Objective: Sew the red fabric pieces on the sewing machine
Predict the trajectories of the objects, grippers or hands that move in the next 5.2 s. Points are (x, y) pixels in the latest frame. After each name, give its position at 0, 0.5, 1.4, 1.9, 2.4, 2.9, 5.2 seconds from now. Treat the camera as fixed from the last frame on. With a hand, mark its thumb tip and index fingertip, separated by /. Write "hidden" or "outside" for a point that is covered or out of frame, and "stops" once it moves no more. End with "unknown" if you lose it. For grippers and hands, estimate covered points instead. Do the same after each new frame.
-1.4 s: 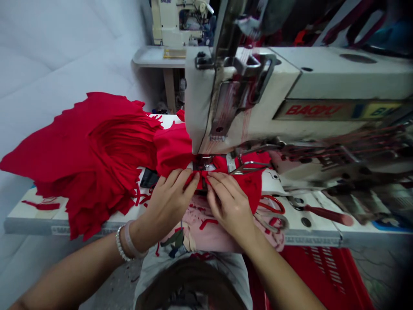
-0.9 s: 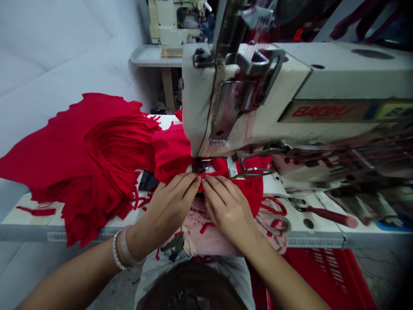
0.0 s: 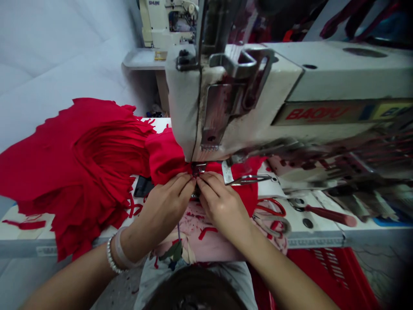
left hand: (186, 191)/(195, 183) (154, 189)/(150, 198) (185, 199)/(192, 184) (186, 198)/(195, 183) (184, 194)/(193, 182) (184, 191)/(194, 180) (154, 211)/(163, 189)
right hand: (201, 189)/(195, 179) (244, 220)/(247, 218) (210, 198)/(203, 189) (204, 201)/(198, 186) (201, 191)/(196, 178) (203, 189)/(195, 180) (257, 200)/(252, 179)

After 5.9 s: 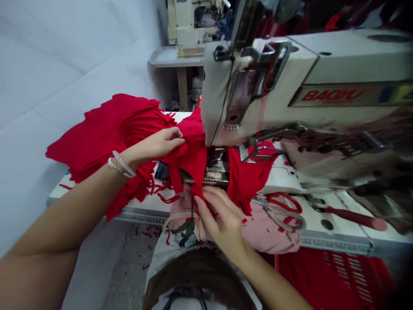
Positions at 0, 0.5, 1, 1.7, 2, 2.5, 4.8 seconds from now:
red fabric piece: (192, 148) (191, 148) (187, 146) (189, 142) stops
left hand: (187, 143)/(183, 144) (173, 134)/(169, 132) (122, 102)/(133, 105) (202, 181)/(209, 170) (204, 181)/(209, 171) (203, 180)/(210, 169) (149, 160)/(144, 157)
right hand: (196, 199)/(193, 200) (232, 183)/(235, 178) unknown

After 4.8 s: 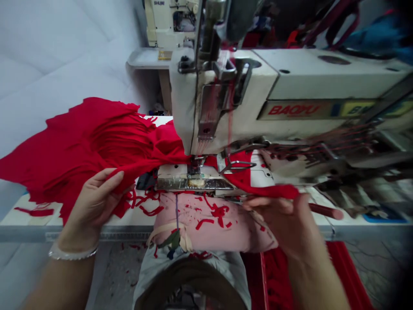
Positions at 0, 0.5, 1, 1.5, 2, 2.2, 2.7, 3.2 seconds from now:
left hand: (124, 175)/(117, 172) (88, 146)/(103, 150) (189, 181)/(195, 178) (185, 189)/(192, 178) (185, 189)/(193, 177) (184, 190)/(193, 176) (184, 187)/(192, 176) (184, 183)/(193, 174)
right hand: (305, 195)/(261, 205) (261, 203)/(255, 203) (203, 193)/(198, 183) (205, 189)/(197, 179) (200, 191)/(194, 180) (200, 188)/(194, 178) (199, 183)/(194, 176) (202, 181)/(194, 173)

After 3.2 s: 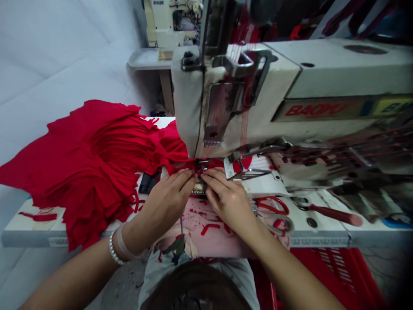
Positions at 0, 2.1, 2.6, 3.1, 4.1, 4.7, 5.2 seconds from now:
red fabric piece: (172, 146) (176, 132) (176, 132) hidden hidden hidden hidden
red fabric piece: hidden (138, 91) (171, 120) (172, 162) (169, 164) (172, 151) (171, 152)
left hand: (188, 187)/(198, 177) (128, 65)/(124, 73) (151, 115)/(157, 112) (165, 214)/(161, 213) (170, 213)/(179, 214) (190, 188)/(200, 181) (188, 194)/(197, 181)

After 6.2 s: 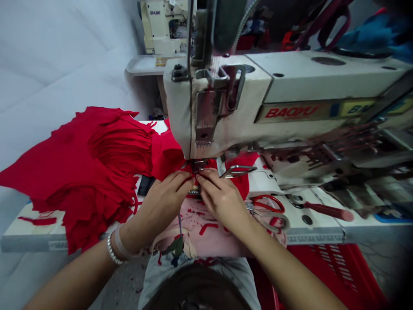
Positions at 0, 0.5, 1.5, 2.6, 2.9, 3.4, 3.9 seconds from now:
left hand: (182, 188)/(194, 181) (178, 186)/(193, 178) (108, 169)/(107, 169) (185, 194)/(195, 180) (185, 193)/(194, 179) (184, 194)/(194, 182) (183, 188)/(194, 178)
right hand: (202, 187)/(194, 177) (206, 187)/(196, 178) (230, 194)/(231, 187) (201, 197)/(198, 182) (201, 194)/(197, 181) (201, 188)/(195, 179) (204, 186)/(196, 177)

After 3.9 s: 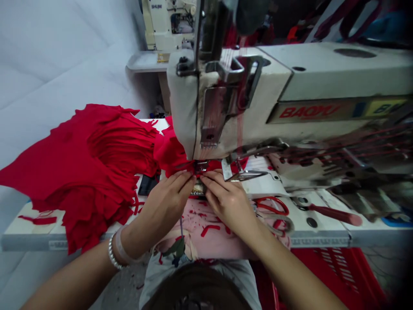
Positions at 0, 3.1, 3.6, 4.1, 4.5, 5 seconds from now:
red fabric piece: (170, 152) (177, 142) hidden hidden hidden hidden
red fabric piece: hidden hidden (174, 162) (177, 162) (172, 153) (170, 159)

